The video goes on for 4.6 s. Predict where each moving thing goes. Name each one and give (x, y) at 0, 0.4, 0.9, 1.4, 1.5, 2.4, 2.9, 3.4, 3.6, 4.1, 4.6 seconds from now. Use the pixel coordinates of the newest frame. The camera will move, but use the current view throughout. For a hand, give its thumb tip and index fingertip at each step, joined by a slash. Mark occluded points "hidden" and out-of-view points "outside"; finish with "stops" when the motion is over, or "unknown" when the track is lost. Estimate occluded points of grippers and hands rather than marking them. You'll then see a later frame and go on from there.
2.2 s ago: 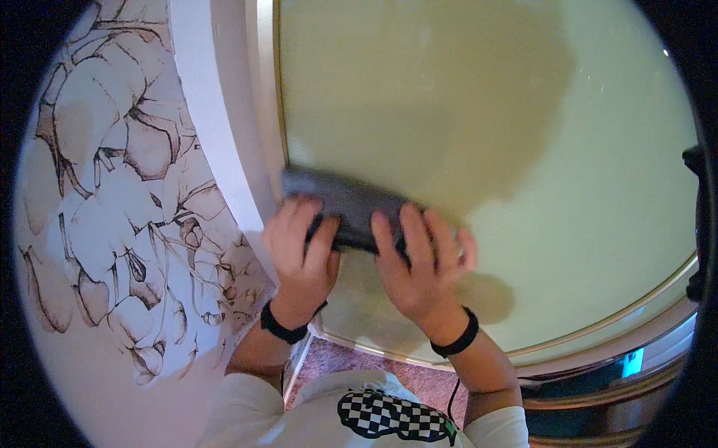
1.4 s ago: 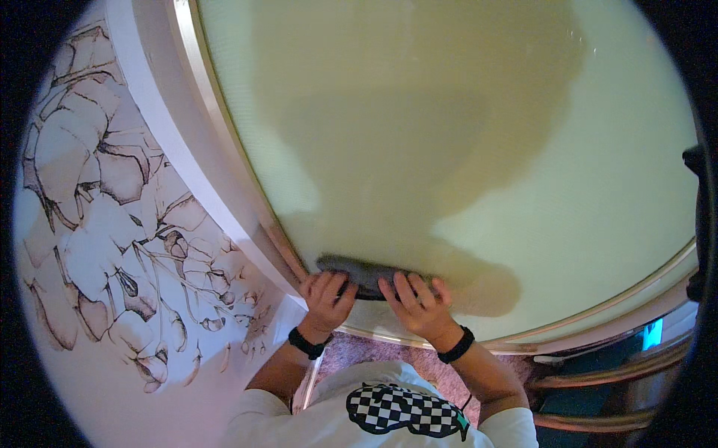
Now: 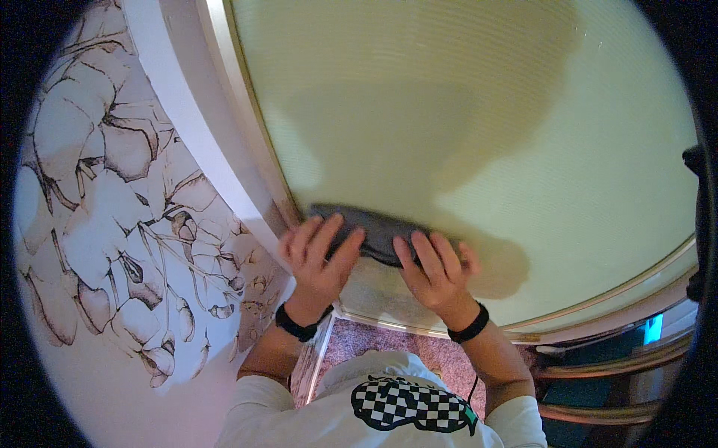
folded gray cleaning cloth: (370, 233) (371, 254) (372, 231) (481, 241) (496, 256) (575, 286) (573, 289) (573, 292) (573, 290) (589, 294) (624, 297)
pale green glass sliding door: (460, 157) (460, 157) (460, 157) (460, 157) (460, 157) (460, 157) (510, 87) (542, 107) (547, 106) (581, 129) (631, 171)
left hand: (352, 248)/(358, 233) (354, 267)/(356, 254) (350, 252)/(352, 232) (443, 262)/(464, 243) (463, 272)/(482, 258) (560, 299)/(571, 288) (559, 301)/(570, 290) (561, 313)/(572, 300) (558, 307)/(570, 298) (576, 309)/(590, 300) (610, 310)/(622, 303)
right hand: (410, 263)/(400, 246) (403, 275)/(389, 261) (412, 260)/(400, 245) (507, 268)/(509, 252) (516, 278)/(518, 266) (580, 299)/(585, 293) (581, 298)/(585, 295) (581, 301)/(586, 299) (581, 299)/(584, 297) (596, 303)/(600, 302) (620, 309)/(630, 304)

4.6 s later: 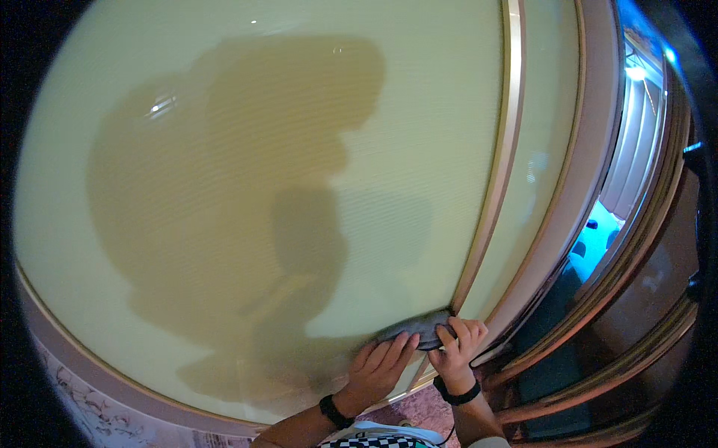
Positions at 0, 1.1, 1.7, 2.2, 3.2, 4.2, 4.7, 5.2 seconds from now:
folded gray cleaning cloth: (420, 329) (467, 302) (343, 236) (356, 295) (359, 356) (361, 379) (307, 384) (315, 368)
pale green glass sliding door: (292, 196) (329, 177) (323, 208) stops
left hand: (397, 361)/(414, 344) (449, 338)/(458, 314) (308, 305)/(309, 270) (326, 332)/(334, 309) (330, 382)/(339, 367) (339, 402)/(342, 391) (282, 383)/(257, 356) (299, 371)/(279, 334)
right hand: (432, 342)/(439, 331) (475, 320)/(496, 302) (393, 261)/(380, 225) (394, 309)/(388, 286) (378, 367)/(373, 352) (378, 386)/(374, 377) (332, 402)/(323, 392) (331, 382)/(320, 370)

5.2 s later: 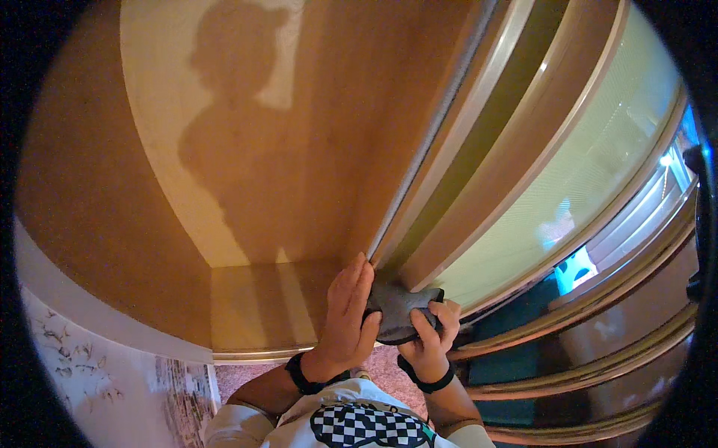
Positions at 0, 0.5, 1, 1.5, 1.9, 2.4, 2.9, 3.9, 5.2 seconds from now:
folded gray cleaning cloth: (399, 311) (424, 302) (427, 301) (460, 215) (457, 229) (369, 298) (337, 321) (331, 358) (228, 348)
left hand: (374, 313)/(368, 267) (398, 303)/(409, 262) (395, 298)/(401, 273) (412, 234)/(422, 199) (410, 245)/(424, 216) (351, 301)/(353, 279) (314, 326)/(321, 305) (310, 357)/(316, 341) (222, 370)/(191, 355)
right hand: (403, 327)/(410, 314) (420, 321)/(432, 307) (425, 322)/(439, 306) (447, 269)/(473, 241) (443, 272)/(474, 244) (374, 326)/(374, 308) (338, 342)/(334, 330) (344, 371)/(340, 353) (250, 340)/(247, 326)

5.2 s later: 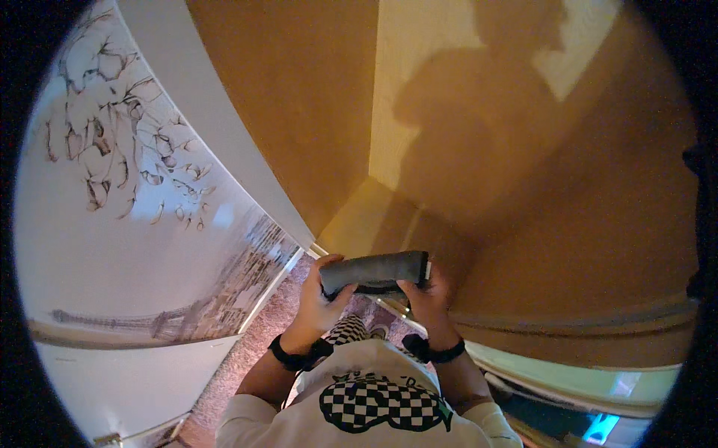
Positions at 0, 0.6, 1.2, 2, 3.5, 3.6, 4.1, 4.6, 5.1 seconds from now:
folded gray cleaning cloth: (375, 274) (295, 160) (195, 46) (176, 17) outside outside outside outside outside
left hand: (355, 288)/(337, 257) (255, 177)/(239, 153) (174, 86)/(175, 66) (166, 62)/(160, 39) (237, 4)/outside outside outside (298, 17)/outside (321, 12)/outside
right hand: (398, 281)/(404, 268) (321, 164)/(330, 150) (230, 33)/(244, 11) (197, 34)/(192, 1) outside outside outside outside outside

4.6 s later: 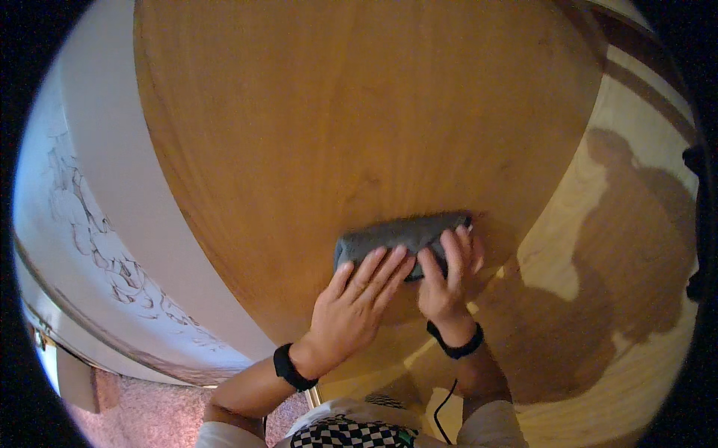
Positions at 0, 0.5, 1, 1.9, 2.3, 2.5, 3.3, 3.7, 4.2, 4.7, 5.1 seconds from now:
folded gray cleaning cloth: (402, 243) (434, 244) (471, 192) (507, 205) (524, 215) (507, 247) (476, 274) (469, 263) (434, 242) (376, 255) (363, 311)
left hand: (381, 296)/(408, 258) (415, 291)/(439, 256) (462, 257)/(482, 210) (494, 259)/(512, 221) (510, 263)/(525, 230) (491, 286)/(509, 259) (458, 310)/(474, 285) (449, 301)/(467, 275) (410, 300)/(427, 269) (359, 312)/(375, 281) (347, 345)/(360, 325)
right hand: (425, 259)/(418, 244) (450, 259)/(448, 244) (489, 220)/(491, 200) (510, 229)/(520, 210) (519, 240)/(536, 220) (506, 266)/(517, 252) (472, 291)/(488, 274) (470, 280)/(479, 264) (431, 279)/(439, 249) (379, 282)/(383, 262) (364, 324)/(365, 312)

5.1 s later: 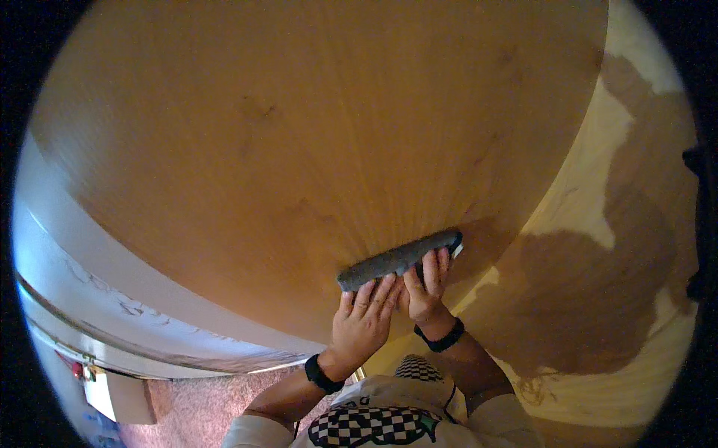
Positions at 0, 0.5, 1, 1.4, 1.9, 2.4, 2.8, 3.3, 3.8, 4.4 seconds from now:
folded gray cleaning cloth: (399, 261) (367, 210) (290, 208) (309, 288) (260, 280) (249, 273) (309, 320) (315, 299) (333, 261) (381, 242)
left hand: (385, 306)/(398, 278) (360, 284)/(368, 244) (300, 293)/(303, 253) (303, 328)/(307, 303) (267, 327)/(264, 304) (260, 325)/(254, 300) (306, 349)/(307, 332) (308, 335)/(315, 314) (327, 311)/(335, 286) (374, 298)/(383, 270)
right hand: (402, 277)/(401, 261) (376, 251)/(373, 220) (309, 258)/(297, 222) (310, 308)/(305, 292) (264, 314)/(248, 296) (254, 311)/(238, 294) (317, 337)/(306, 327) (321, 322)/(316, 309) (345, 296)/(337, 276) (393, 276)/(390, 254)

